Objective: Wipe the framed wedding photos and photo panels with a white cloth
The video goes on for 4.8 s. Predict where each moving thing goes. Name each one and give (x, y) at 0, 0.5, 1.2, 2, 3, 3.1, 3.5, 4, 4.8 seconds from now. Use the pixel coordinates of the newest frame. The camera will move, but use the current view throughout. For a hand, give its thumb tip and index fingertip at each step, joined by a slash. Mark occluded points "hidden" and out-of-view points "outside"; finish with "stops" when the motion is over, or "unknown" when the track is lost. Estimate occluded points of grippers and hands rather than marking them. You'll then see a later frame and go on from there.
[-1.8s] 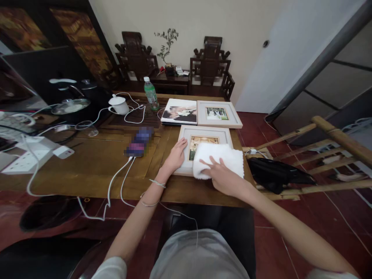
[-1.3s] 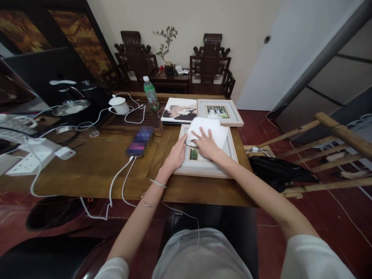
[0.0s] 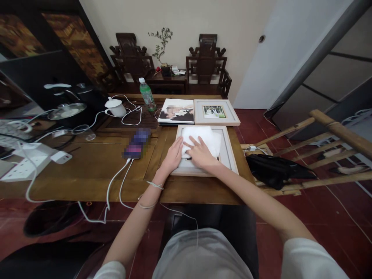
white cloth: (201, 143) (215, 125) (231, 141) (224, 160) (217, 165) (216, 155) (204, 135) (218, 160) (244, 156)
right hand: (192, 155)/(186, 154) (210, 136)/(204, 136) (243, 151)/(226, 144) (227, 177)/(208, 169) (224, 183)/(201, 181) (220, 171)/(200, 168) (203, 149)/(189, 144) (222, 176)/(202, 177) (244, 174)/(230, 173)

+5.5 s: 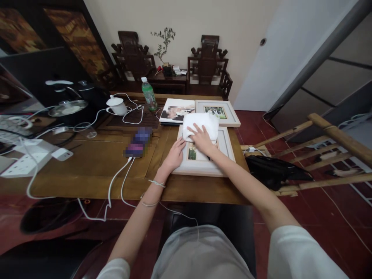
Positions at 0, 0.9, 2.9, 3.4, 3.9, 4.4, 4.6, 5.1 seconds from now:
white cloth: (201, 127) (203, 141) (228, 166) stops
white-framed wedding photo with golden backdrop: (203, 150) (204, 149) (173, 124) (215, 101) (216, 108) stops
left hand: (181, 151)/(189, 143) (185, 146)/(187, 136) (142, 137)/(148, 135) (191, 103)/(193, 106) (200, 112)/(196, 115) (200, 113)/(195, 115) (200, 113)/(195, 115) (164, 119)/(158, 116)
right hand: (195, 139)/(188, 138) (197, 156)/(186, 152) (233, 183)/(224, 188) (242, 106)/(241, 111) (236, 115)/(238, 119) (236, 117)/(238, 120) (236, 118)/(237, 121) (229, 176)/(223, 170)

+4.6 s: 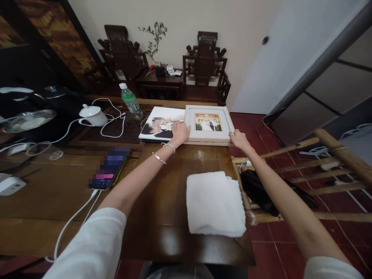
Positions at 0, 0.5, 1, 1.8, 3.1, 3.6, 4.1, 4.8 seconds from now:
white cloth: (215, 204) (215, 204) (215, 199) (267, 237) (250, 168) (216, 175) (215, 176) (214, 159)
white bride-and-groom portrait panel: (163, 123) (163, 123) (163, 124) (138, 123) (182, 183) (182, 180) (184, 185) (187, 181)
left hand: (189, 126)/(184, 127) (146, 134)/(139, 130) (151, 131)/(144, 132) (110, 124)/(104, 124) (166, 154)/(165, 157) (170, 167)/(162, 156) (168, 180)/(173, 170) (170, 173)/(172, 161)
right hand: (231, 132)/(232, 134) (216, 223)/(208, 214) (197, 219)/(197, 221) (284, 222)/(289, 228) (248, 173)/(253, 154) (215, 194)/(200, 192) (219, 199)/(200, 193) (213, 178)/(199, 168)

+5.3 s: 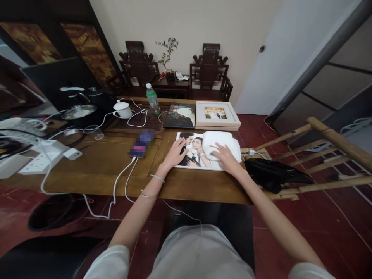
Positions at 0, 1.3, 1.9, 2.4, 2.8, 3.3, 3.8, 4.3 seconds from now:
white cloth: (221, 147) (222, 163) (217, 138) (220, 157) (215, 132) (222, 166) (214, 135) (217, 160)
right hand: (225, 161)/(210, 156) (230, 180)/(214, 178) (219, 150)/(207, 144) (227, 171)/(211, 167) (221, 139)/(207, 135) (230, 182)/(213, 180) (219, 145)/(206, 140) (224, 174)/(207, 169)

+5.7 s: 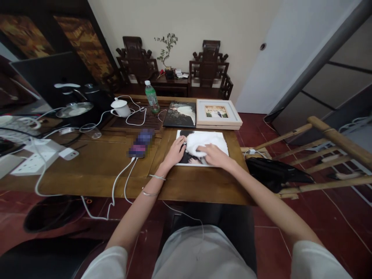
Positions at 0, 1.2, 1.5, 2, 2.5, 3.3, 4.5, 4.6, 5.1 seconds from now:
white cloth: (207, 145) (205, 140) (197, 146) (217, 148) (191, 131) (227, 159) (226, 158) (223, 150) (221, 135)
left hand: (186, 145)/(188, 138) (185, 144)/(187, 138) (179, 138)/(183, 132) (189, 146)/(190, 139) (187, 147)/(192, 142) (187, 146)/(187, 137) stops
right hand: (209, 155)/(196, 153) (204, 148)/(192, 144) (195, 158)/(182, 158) (219, 159)/(203, 156) (187, 135)/(177, 135) (235, 175)/(218, 173) (236, 171)/(218, 170) (233, 161)/(216, 160) (226, 144)/(213, 141)

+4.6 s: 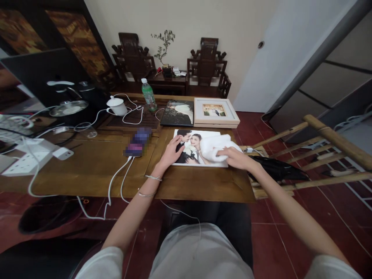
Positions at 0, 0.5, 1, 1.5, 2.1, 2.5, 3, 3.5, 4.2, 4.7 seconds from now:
white cloth: (220, 149) (218, 134) (222, 162) (217, 132) (222, 159) (212, 131) (215, 169) (203, 131) (203, 159) (199, 131)
right hand: (230, 159)/(214, 159) (223, 142)/(210, 140) (231, 175)/(213, 175) (221, 137)/(209, 136) (230, 173)/(214, 173) (215, 137)/(203, 135) (223, 184)/(204, 183) (204, 135)/(192, 135) (209, 172)/(192, 172) (197, 140)/(187, 137)

